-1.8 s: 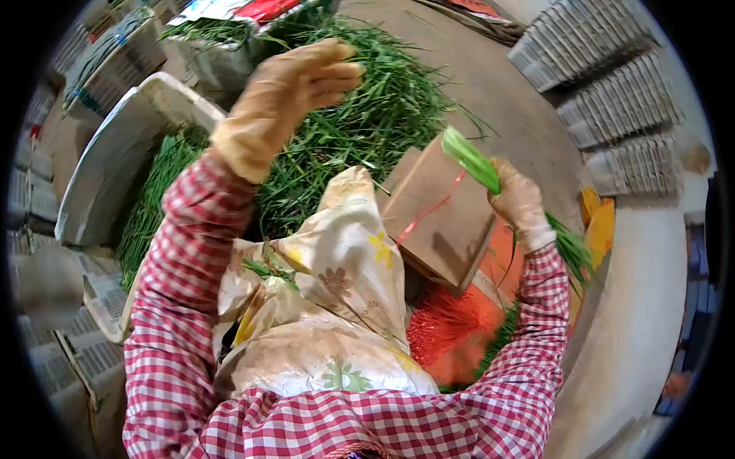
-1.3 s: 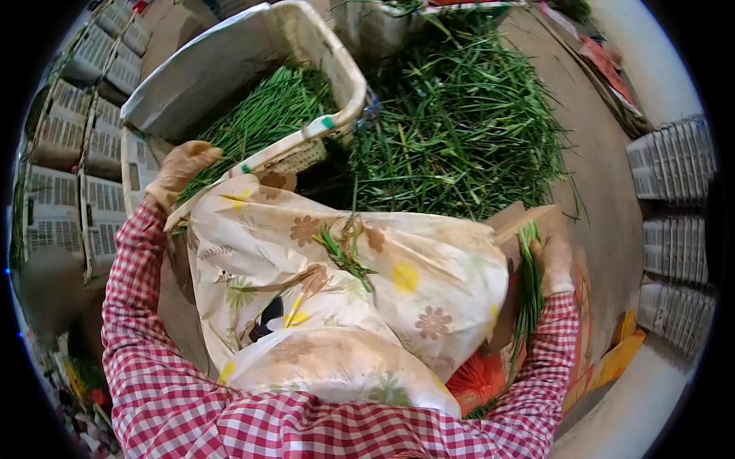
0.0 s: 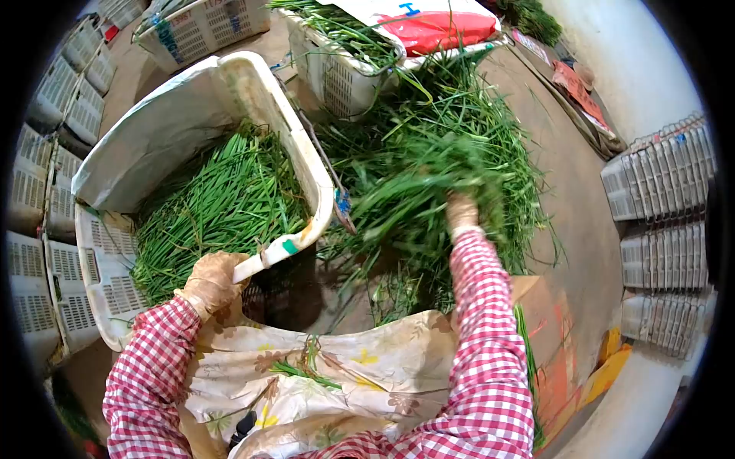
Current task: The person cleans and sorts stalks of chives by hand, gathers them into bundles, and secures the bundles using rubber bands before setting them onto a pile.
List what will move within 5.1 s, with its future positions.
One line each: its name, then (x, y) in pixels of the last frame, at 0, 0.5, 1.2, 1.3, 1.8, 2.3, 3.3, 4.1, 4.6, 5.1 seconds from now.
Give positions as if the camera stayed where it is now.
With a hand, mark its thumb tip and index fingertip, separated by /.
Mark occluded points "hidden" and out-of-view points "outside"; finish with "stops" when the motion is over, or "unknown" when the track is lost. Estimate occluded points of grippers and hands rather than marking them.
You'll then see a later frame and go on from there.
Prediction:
white lined plastic crate of chives: (209, 201) (176, 212) (171, 237) (162, 237) (133, 244) (125, 246) (151, 242) (158, 240) (166, 238) (171, 231)
handful of loose chive scraps: (427, 186) (457, 163) hidden hidden hidden hidden hidden hidden hidden hidden
large bunch of untrimmed chives: hidden hidden hidden hidden hidden (176, 260) (188, 265) (184, 266) (186, 271) (175, 242)
left hand: (245, 280)/(248, 266) (239, 294)/(248, 268) (251, 291)/(246, 278) (237, 299)/(236, 261) (73, 259)/(80, 254) (70, 264)/(74, 261) (77, 258)/(81, 256) stops
right hand: (439, 203)/(437, 193) (513, 141)/(519, 122) (354, 104)/(362, 92) (250, 126)/(249, 106) (165, 236)/(158, 215) (190, 258)/(169, 224) (194, 276)/(188, 244) (200, 288)/(174, 251) (199, 284)/(174, 251) (178, 269)/(179, 238)

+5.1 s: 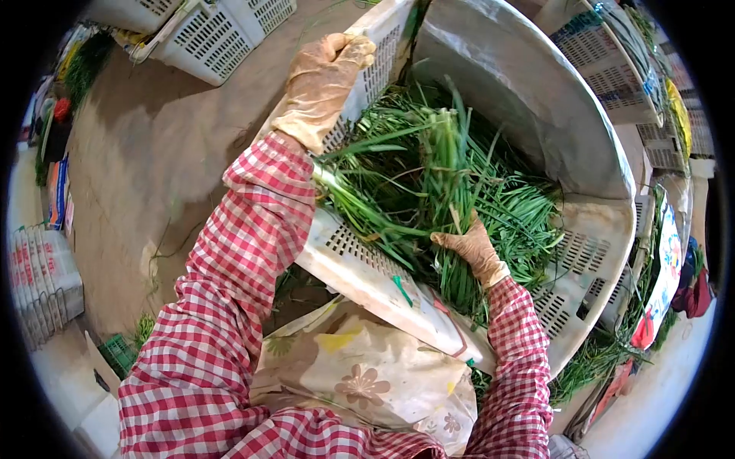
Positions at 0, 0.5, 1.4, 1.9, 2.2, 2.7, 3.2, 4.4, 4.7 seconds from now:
white lined plastic crate of chives: (459, 189) (513, 335) stops
large bunch of untrimmed chives: (448, 201) (467, 204) (701, 231) hidden outside (477, 457) (448, 423) (377, 384) (371, 386)
left hand: (368, 41)/(370, 47) (387, 123)/(367, 121) unknown
right hand: (433, 238)/(451, 198) (464, 230)/(459, 222) (617, 174)/(618, 116) unknown

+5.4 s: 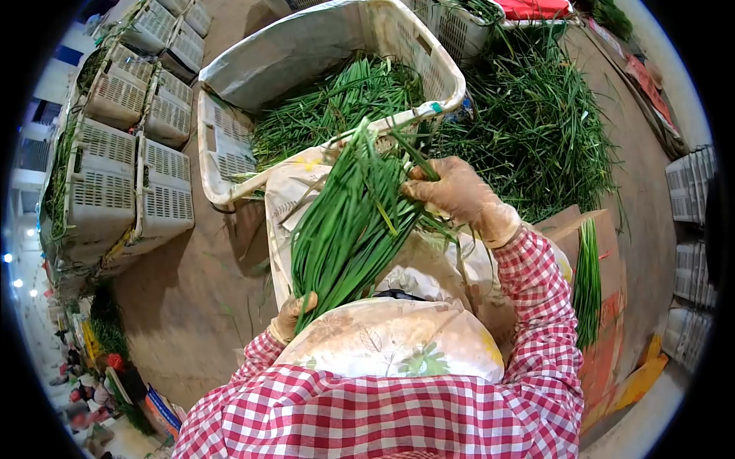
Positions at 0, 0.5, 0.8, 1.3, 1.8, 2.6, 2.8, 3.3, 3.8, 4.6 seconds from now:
large bunch of untrimmed chives: (350, 224) (346, 222) (341, 220) (355, 224) (346, 224) (359, 229) (353, 226) (342, 229) (361, 230) (389, 207)
left hand: (311, 304)/(329, 284) (312, 298)/(320, 272) (312, 296)/(322, 270) (319, 293)/(328, 268) (317, 295)/(325, 270) (314, 299)/(323, 274) (317, 297)/(325, 271) (313, 299)/(322, 274) (315, 304)/(324, 277) (361, 285)/(355, 232)
right hand: (404, 188)/(410, 187) (585, 132)/(574, 134) (382, 199)/(399, 174) (486, 143)/(479, 141) (402, 200)/(412, 174) (394, 181)/(403, 176) (395, 156)/(390, 147) (501, 151)/(503, 114) (408, 163)/(415, 147) (420, 180)/(380, 186)

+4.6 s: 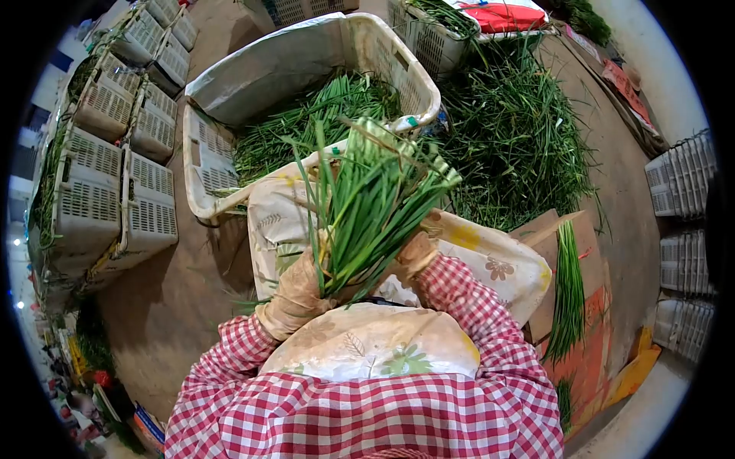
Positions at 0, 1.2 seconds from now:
large bunch of untrimmed chives: (367, 216) (319, 228)
left hand: (344, 292)/(336, 241) (312, 280)/(321, 246)
right hand: (397, 189)/(359, 196) (335, 234)/(365, 168)

